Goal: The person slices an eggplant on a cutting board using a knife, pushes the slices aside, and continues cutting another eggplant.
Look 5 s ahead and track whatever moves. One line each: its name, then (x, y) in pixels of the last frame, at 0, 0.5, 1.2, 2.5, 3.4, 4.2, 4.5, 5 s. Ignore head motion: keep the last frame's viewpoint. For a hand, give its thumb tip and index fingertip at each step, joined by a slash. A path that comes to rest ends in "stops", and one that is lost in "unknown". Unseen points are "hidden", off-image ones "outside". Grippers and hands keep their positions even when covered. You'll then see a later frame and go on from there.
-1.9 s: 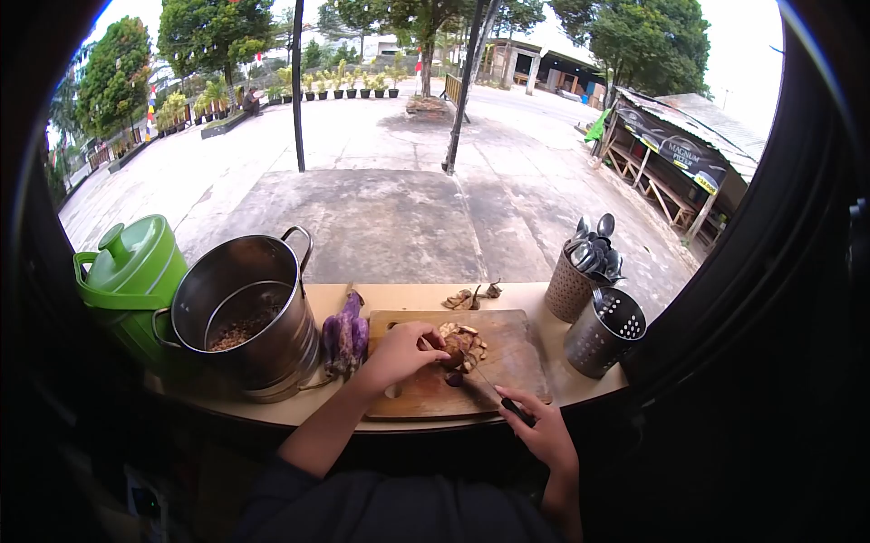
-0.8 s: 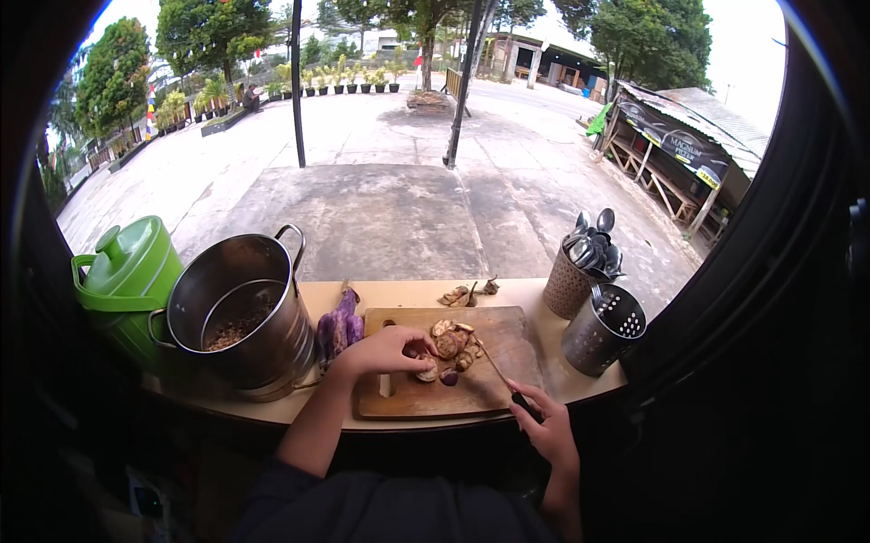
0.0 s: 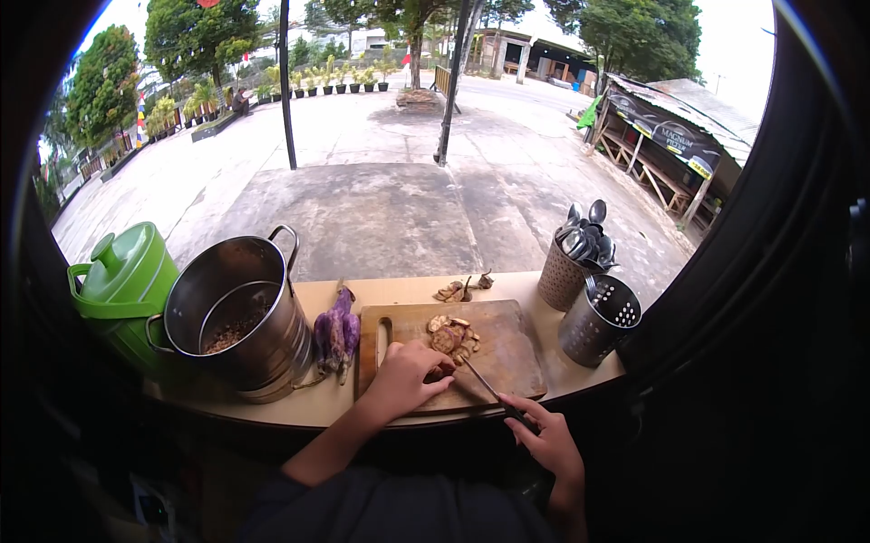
black-handled knife: (496, 394) (506, 393) (515, 394) (467, 411) (456, 402) (462, 395) (458, 394) (450, 392)
small purple eggplant tip: (443, 371) (437, 323) (452, 289) stops
left hand: (450, 381)/(448, 368) (435, 326)/(435, 315) (452, 296)/(441, 296) (429, 384)/(414, 365) (428, 386)/(418, 354) (430, 386)/(414, 366) stops
right hand: (506, 424)/(504, 396) (514, 427)/(514, 399) (523, 429)/(525, 403) (477, 430)/(472, 404) (467, 426)/(463, 399) (469, 419)/(466, 394) (466, 418)/(464, 395) (458, 412)/(456, 390)

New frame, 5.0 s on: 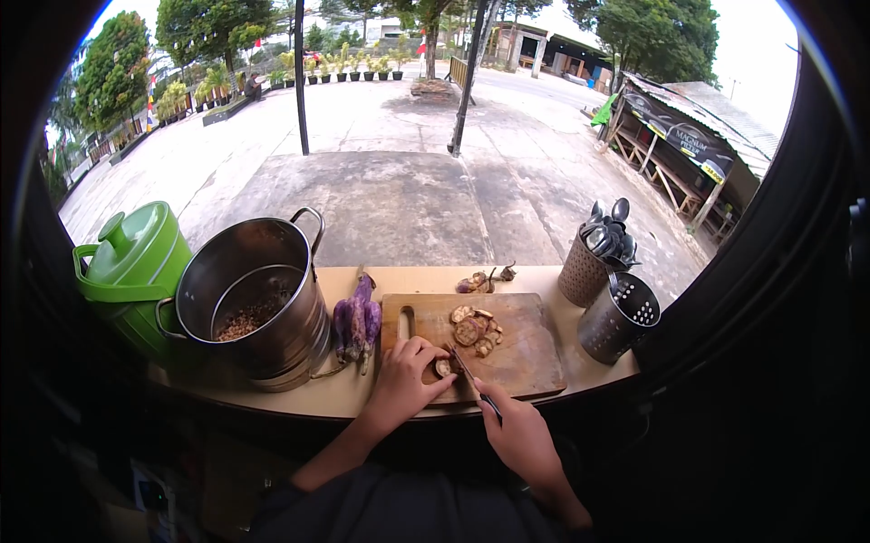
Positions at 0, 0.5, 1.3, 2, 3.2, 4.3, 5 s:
black-handled knife: (476, 384) (481, 387) (517, 377) (532, 372) (495, 348) (495, 313) (492, 305)
pile of eggplant slices: (474, 329) (474, 329) (474, 329) (474, 329) (473, 319) (478, 300) (479, 292)
round eggplant chunk: (443, 367) (447, 363) (441, 350) (465, 299) hidden hidden hidden
left hand: (453, 378)/(444, 357) (451, 375)/(442, 358) (453, 361)/(436, 341) (477, 313)/(465, 295) (450, 304)/(450, 299) (438, 302)/(443, 292) (444, 313)/(446, 296)
right hand: (482, 405)/(481, 383) (491, 410)/(489, 390) (520, 402)/(521, 378) (535, 398)/(536, 376) (519, 360)/(521, 347) (524, 318)/(521, 309) (525, 307)/(521, 298)

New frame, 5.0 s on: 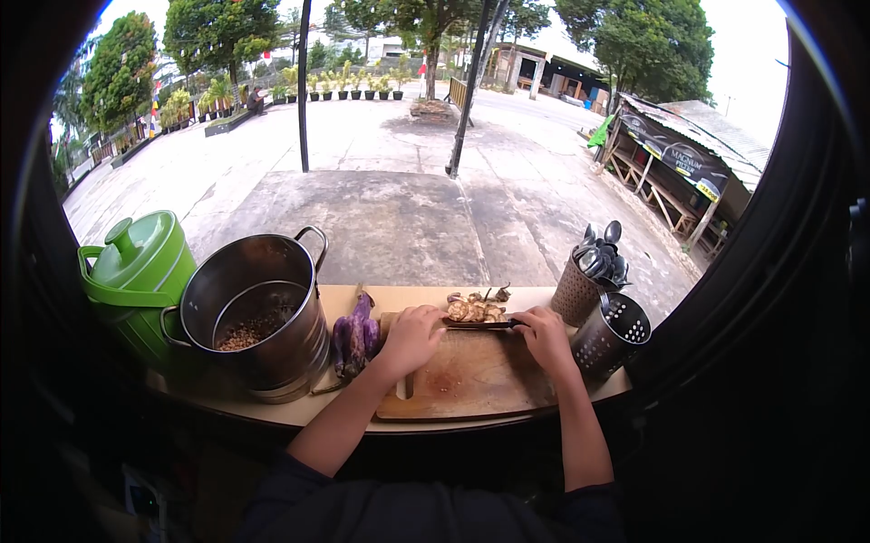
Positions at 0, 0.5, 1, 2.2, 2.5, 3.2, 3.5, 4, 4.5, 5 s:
black-handled knife: (487, 324) (487, 325) (432, 334) (407, 354) (407, 354) (507, 359) (529, 352) (530, 377) (513, 379) (507, 370)
purple eggplant: (341, 337) (341, 337) (341, 337) (332, 361) (319, 357) (444, 370) (461, 346) (479, 366) (476, 376) (478, 379)
eggplant stem end: hidden hidden hidden (309, 376) (287, 382) (408, 357) (480, 305) (510, 360) stops
left hand: (441, 331)/(443, 315) (446, 330)/(446, 314) (356, 358)/(347, 360) (317, 380)/(313, 367) (291, 385)/(285, 371) (438, 389)/(440, 354) (474, 362)/(470, 348) (494, 380)/(482, 358) (491, 386)/(473, 370) (487, 391)/(474, 372)
right hand: (519, 326)/(515, 317) (516, 331)/(513, 320) (445, 358)/(455, 347) (414, 379)/(422, 373) (414, 379)/(424, 372) (463, 378)/(480, 385) (506, 376)/(508, 382) (538, 406)/(540, 376) (522, 415)/(522, 383) (516, 407)/(515, 381)

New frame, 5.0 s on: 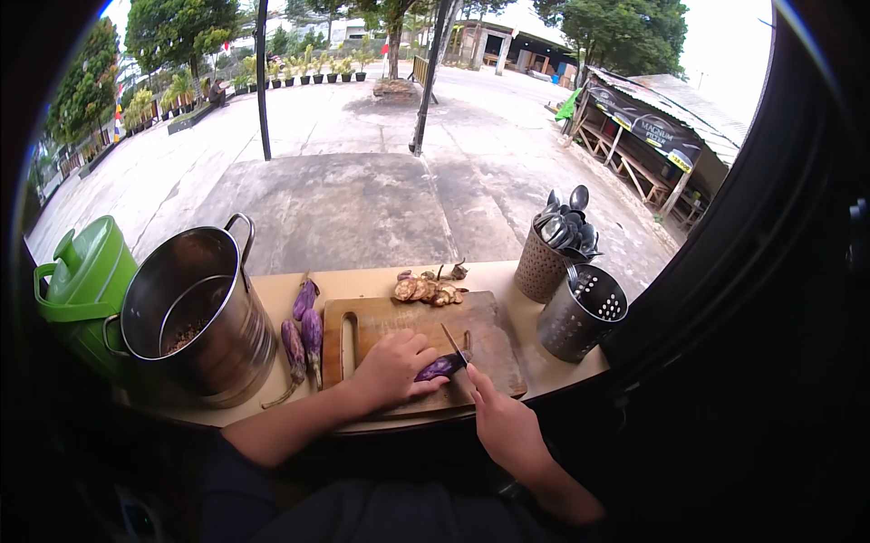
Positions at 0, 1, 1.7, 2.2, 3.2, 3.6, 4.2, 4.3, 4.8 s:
black-handled knife: (462, 358) (457, 350) (454, 345) (454, 347) (456, 356) (505, 351) (487, 313) (496, 304) (477, 258)
purple eggplant: (434, 368) (436, 366) (434, 365) (435, 365) (437, 369) (440, 360) (438, 358) (436, 354) (423, 341)
eggplant stem end: (466, 349) (466, 345) (466, 341) (466, 342) (466, 352) (466, 352) (484, 334) (492, 325) (477, 283)
left hand: (443, 383)/(427, 361) (442, 381)/(428, 363) (443, 379)/(428, 363) (442, 378)/(428, 363) (443, 383)/(428, 368) (443, 369)/(435, 357) (435, 362)/(443, 346) (433, 358)/(441, 343) (438, 349)/(432, 331)
right hand: (476, 399)/(473, 370) (469, 388)/(467, 359) (465, 379)/(466, 354) (465, 381)/(465, 358) (464, 391)/(466, 368) (495, 386)/(511, 371) (484, 346)/(502, 333) (491, 334)/(509, 325) (473, 286)/(490, 278)

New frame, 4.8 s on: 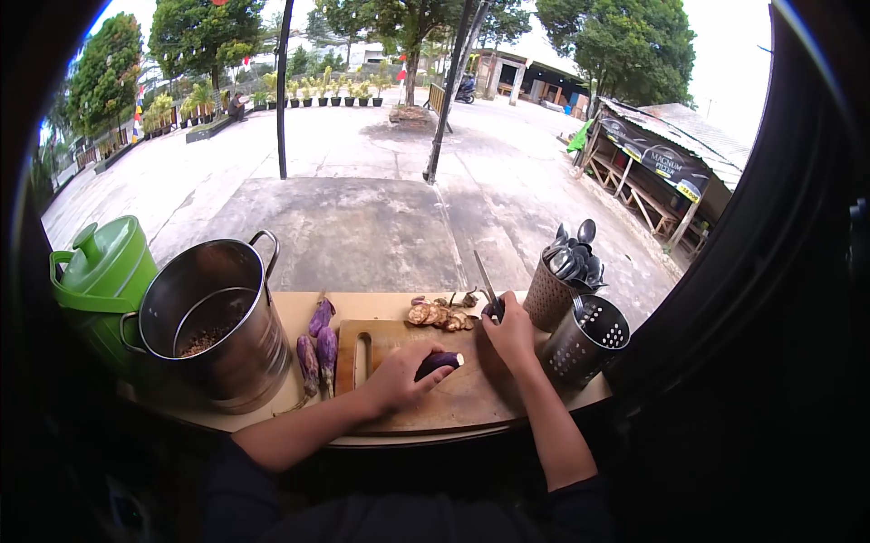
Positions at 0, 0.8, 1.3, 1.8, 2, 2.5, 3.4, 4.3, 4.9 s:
black-handled knife: (488, 286) (496, 286) (492, 287) (457, 337) (452, 324) (454, 317) (465, 318) (479, 402) (522, 375)
left hand: (449, 371)/(443, 354) (450, 377)/(438, 355) (451, 378)/(437, 357) (451, 381)/(438, 360) (450, 382)/(437, 361) (451, 382)/(437, 361) (449, 378)/(435, 359) (444, 372)/(427, 360) (443, 370)/(425, 355)
right hand: (483, 314)/(500, 306) (492, 310)/(504, 307) (490, 311)/(500, 303) (481, 344)/(470, 324) (481, 333)/(469, 313) (481, 322)/(480, 310) (487, 324)/(485, 312) (488, 431)/(491, 403) (520, 403)/(528, 393)

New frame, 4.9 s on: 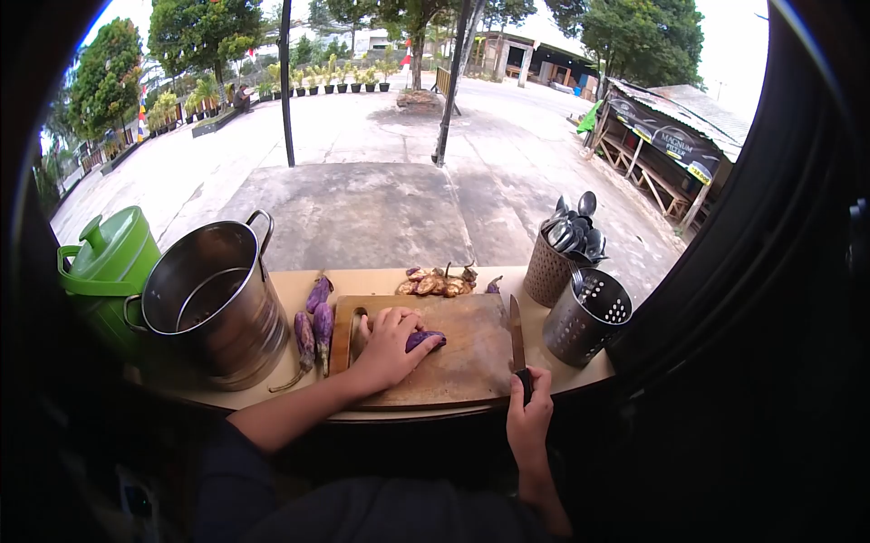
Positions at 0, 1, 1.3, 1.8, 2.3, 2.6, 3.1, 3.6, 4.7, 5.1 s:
black-handled knife: (518, 350) (523, 347) (464, 366) (455, 365) (438, 329) (434, 322) (440, 335) (445, 348) (443, 348) (453, 368)
left hand: (437, 344)/(420, 330) (439, 360)/(422, 330) (432, 353)/(427, 327) stops
right hand: (515, 379)/(524, 369) (528, 381)/(538, 368) (481, 400)/(480, 366) (466, 408)/(462, 367) (448, 377)/(446, 338) (446, 365)/(442, 328) (451, 381)/(450, 344) (456, 392)/(454, 353) (453, 389)/(452, 355) (467, 401)/(462, 367)

